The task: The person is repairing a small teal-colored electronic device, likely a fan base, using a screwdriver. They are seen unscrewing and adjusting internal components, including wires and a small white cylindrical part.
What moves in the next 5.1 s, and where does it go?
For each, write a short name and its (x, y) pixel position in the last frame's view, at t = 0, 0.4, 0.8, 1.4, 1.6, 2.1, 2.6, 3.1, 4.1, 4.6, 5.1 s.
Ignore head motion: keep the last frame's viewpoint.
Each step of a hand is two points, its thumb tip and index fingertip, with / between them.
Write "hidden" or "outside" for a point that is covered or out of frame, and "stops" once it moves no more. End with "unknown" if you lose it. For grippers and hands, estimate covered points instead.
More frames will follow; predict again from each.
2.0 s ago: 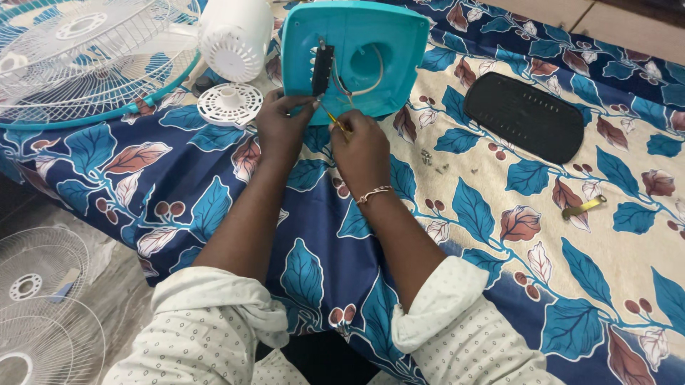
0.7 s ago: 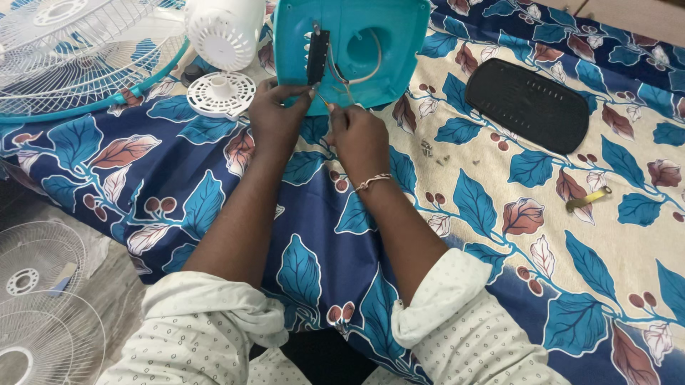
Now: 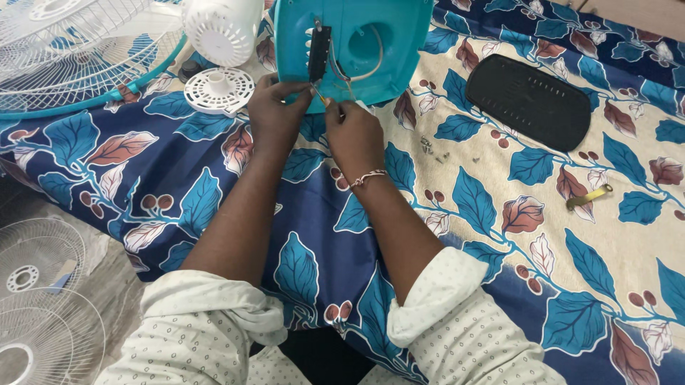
left hand: (312, 92)/(306, 82) (312, 91)/(306, 81) (313, 91)/(306, 82) (314, 90)/(308, 80) (312, 92)/(308, 82) (293, 99)/(302, 87) stops
right hand: (329, 100)/(334, 112) (332, 113)/(337, 107) (333, 113)/(333, 99) (335, 117)/(335, 106) (334, 112)/(333, 102) (336, 114)/(335, 105) (336, 115)/(331, 105) (328, 115)/(335, 103) (332, 102)/(332, 117) (330, 109)/(340, 113) (328, 116)/(340, 107)

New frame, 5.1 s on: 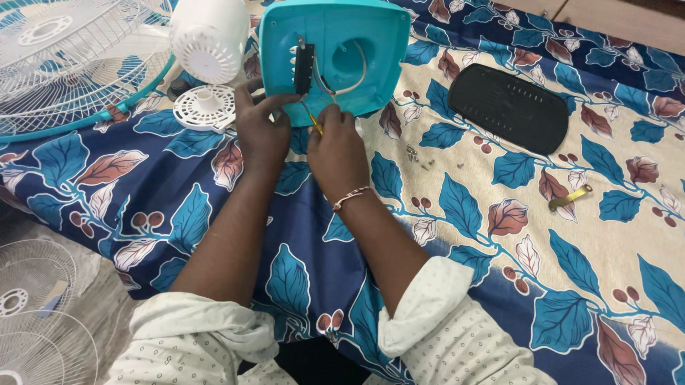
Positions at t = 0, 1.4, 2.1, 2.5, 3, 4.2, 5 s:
right hand: (314, 129)/(326, 121) (316, 120)/(321, 134) (313, 122)/(315, 130) (313, 116)/(313, 127) (313, 119)/(317, 125) (309, 126)/(320, 128) (318, 122)/(324, 122)

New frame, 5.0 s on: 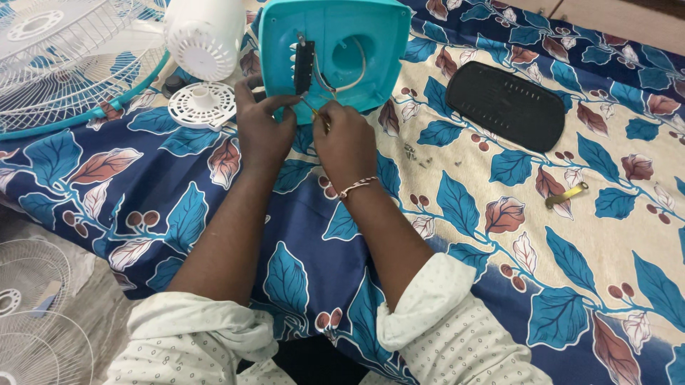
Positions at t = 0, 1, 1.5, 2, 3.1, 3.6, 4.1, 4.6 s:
yellow-handled screwdriver: (316, 113) (311, 114) (317, 117) (313, 113) (310, 109) (311, 111) (449, 117) (449, 122)
left hand: (290, 112)/(296, 98) (290, 111)/(295, 98) (292, 111)/(297, 97) (290, 108)/(296, 95) (284, 107)/(289, 92) (283, 105)/(288, 89) (302, 98)/(309, 78) (411, 136)/(417, 116)
right hand: (316, 118)/(323, 118) (312, 115)/(318, 117) (319, 114)/(316, 116) (313, 117)/(317, 122) (310, 120)/(316, 120) (311, 113)/(307, 122) (446, 121)/(442, 108) (447, 108)/(446, 106)

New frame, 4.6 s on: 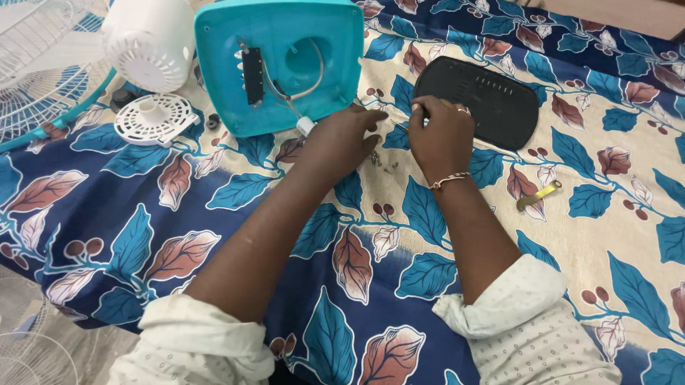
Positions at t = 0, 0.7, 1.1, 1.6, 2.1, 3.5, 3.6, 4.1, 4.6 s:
left hand: (377, 141)/(383, 119) (365, 147)/(362, 135) (363, 136)/(366, 127) (363, 139)/(371, 133) (367, 145)/(376, 135) (372, 126)/(371, 117) (372, 124)/(370, 117) (357, 112)/(362, 104) (361, 106)/(359, 100)
right hand: (416, 109)/(415, 107) (400, 133)/(395, 127) (392, 163)/(389, 155) (391, 154)/(384, 147) (438, 154)/(427, 147) (389, 160)/(385, 153) (393, 158)/(387, 151) (389, 155)/(382, 151) (422, 118)/(416, 110)

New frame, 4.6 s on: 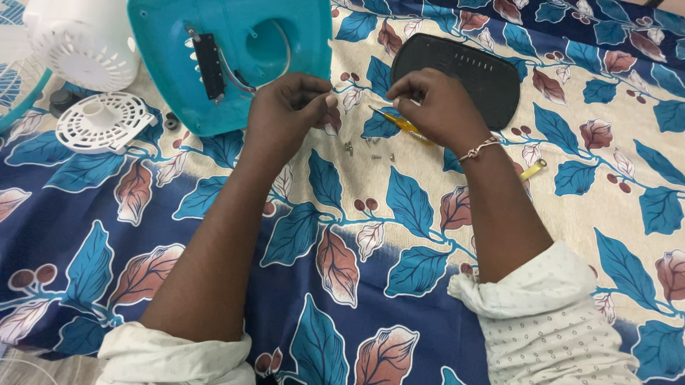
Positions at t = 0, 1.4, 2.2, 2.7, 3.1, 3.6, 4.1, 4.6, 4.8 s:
small white cylindrical capacitor: (270, 120) (270, 120) (270, 120) (270, 120) (276, 120) (285, 115) (293, 103) (304, 85) (284, 50)
small metal screw: hidden (361, 90) (331, 43) hidden hidden hidden hidden hidden hidden
left hand: (330, 97)/(328, 91) (334, 94)/(346, 84) (264, 57)/(279, 41) (259, 102)/(247, 108) (278, 122)/(270, 116) (291, 133)/(293, 116) (300, 128)/(294, 115) (309, 90)/(300, 82) (285, 49)/(283, 52)
right hand: (398, 105)/(391, 97) (374, 87)/(371, 84) (336, 55)/(335, 51) (293, 81)/(293, 79) (291, 88)/(291, 87) (309, 78)/(308, 76) (309, 68)/(308, 70) (329, 34)/(330, 34) (329, 31)/(332, 28)

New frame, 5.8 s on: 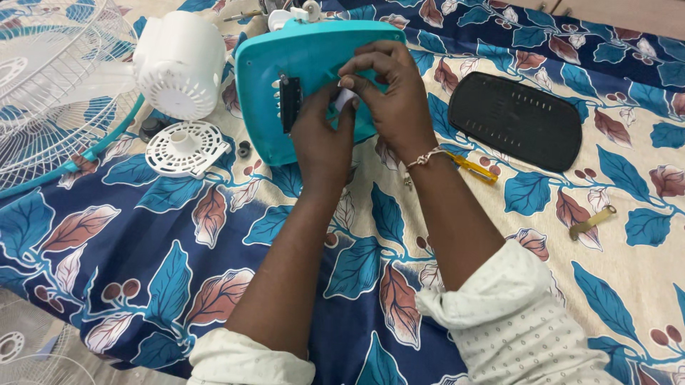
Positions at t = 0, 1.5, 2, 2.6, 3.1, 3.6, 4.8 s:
left hand: (352, 103)/(338, 83) (354, 105)/(346, 89) (346, 102)/(329, 77) (343, 98)/(330, 69) (333, 89)/(333, 72) (334, 88)/(333, 71) (330, 96)/(328, 81)
right hand: (345, 85)/(348, 77) (351, 93)/(353, 76) (350, 87)/(348, 80) (342, 84)/(347, 77) (345, 82)/(345, 75) (342, 87)/(349, 78) (466, 168)/(477, 161)

